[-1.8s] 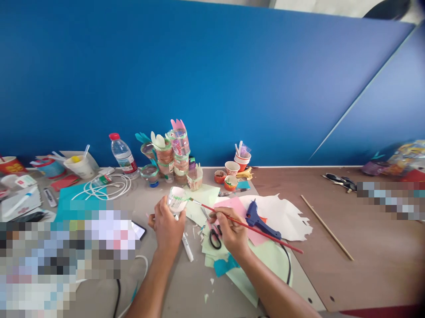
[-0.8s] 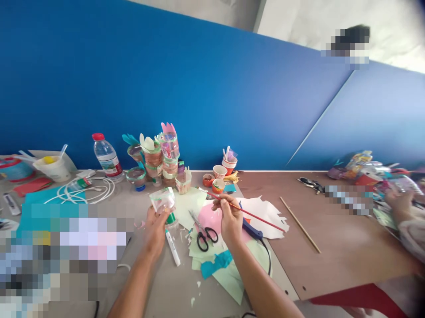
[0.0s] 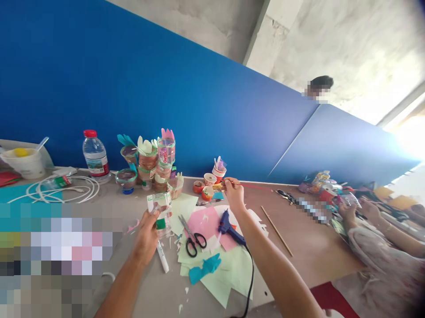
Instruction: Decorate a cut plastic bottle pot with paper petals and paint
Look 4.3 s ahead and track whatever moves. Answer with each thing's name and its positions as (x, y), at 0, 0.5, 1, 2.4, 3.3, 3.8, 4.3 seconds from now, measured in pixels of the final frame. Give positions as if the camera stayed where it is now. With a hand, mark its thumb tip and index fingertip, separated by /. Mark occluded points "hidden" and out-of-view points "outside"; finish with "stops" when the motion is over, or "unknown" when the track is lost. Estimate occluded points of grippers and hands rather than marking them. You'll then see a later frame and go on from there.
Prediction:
long red paintbrush: (230, 184) (218, 168) (226, 162) (231, 166) (247, 172) hidden hidden
right hand: (228, 180)/(224, 180) (213, 170)/(212, 170) (219, 168)/(217, 171) (220, 167)/(220, 171) (232, 167)/(229, 171) unknown

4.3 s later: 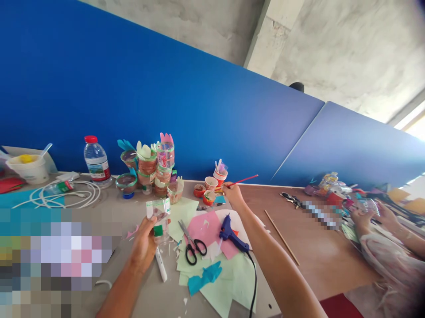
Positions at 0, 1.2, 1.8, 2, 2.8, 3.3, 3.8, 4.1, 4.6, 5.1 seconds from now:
long red paintbrush: hidden (227, 208) (220, 227) (219, 230) (217, 245) (215, 244) (221, 237) stops

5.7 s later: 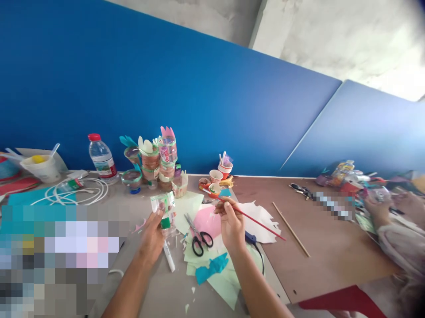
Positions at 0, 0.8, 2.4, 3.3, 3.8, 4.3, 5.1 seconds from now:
long red paintbrush: (242, 213) hidden (229, 158) (222, 168) hidden hidden (220, 210)

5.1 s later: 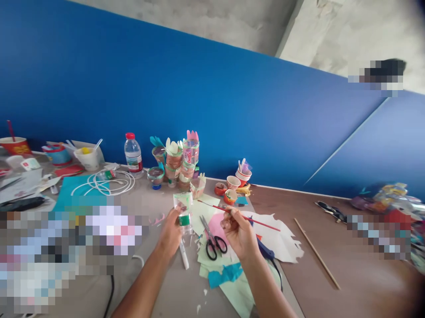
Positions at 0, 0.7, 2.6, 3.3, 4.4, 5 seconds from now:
long red paintbrush: (239, 216) (234, 215) (246, 244) (241, 245) (244, 242) (244, 236)
right hand: (232, 209)/(230, 209) (230, 210)/(228, 211) (223, 228)/(216, 226) (219, 229)/(212, 228) (221, 228)/(214, 227) (223, 224)/(216, 224)

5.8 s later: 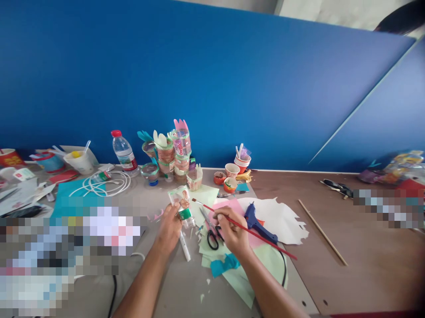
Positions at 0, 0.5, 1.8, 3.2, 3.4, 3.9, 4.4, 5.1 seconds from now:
long red paintbrush: (244, 229) (246, 222) (245, 220) (248, 220) (248, 222) (244, 224) (240, 229) (248, 217)
right hand: (220, 216)/(213, 217) (226, 210)/(219, 212) (225, 211)/(220, 212) (225, 213)/(221, 215) (226, 213)/(221, 214) (222, 216)/(216, 218) (220, 219)/(213, 221) (226, 211)/(222, 213)

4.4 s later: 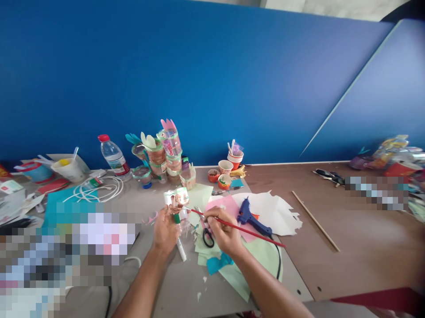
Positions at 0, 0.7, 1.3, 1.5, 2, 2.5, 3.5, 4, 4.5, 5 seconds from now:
long red paintbrush: (232, 226) (240, 214) (234, 216) (236, 217) (238, 214) (240, 214) (238, 222) (233, 235) (239, 235) (241, 223)
left hand: (171, 206)/(179, 200) (171, 207)/(182, 200) (174, 206)/(179, 204) (174, 206)/(180, 204) (174, 206)/(182, 204) (176, 207)/(184, 206) (174, 205)/(177, 203) (176, 206)/(174, 206) (174, 205)/(174, 202) (181, 207)/(176, 202)
right hand: (212, 218)/(205, 221) (218, 209)/(214, 212) (213, 212)/(210, 215) (214, 212)/(210, 213) (219, 209)/(215, 211) (218, 209)/(216, 212) (215, 216)/(210, 220) (207, 225)/(200, 227) (213, 220)/(206, 221) (218, 214)/(213, 217)

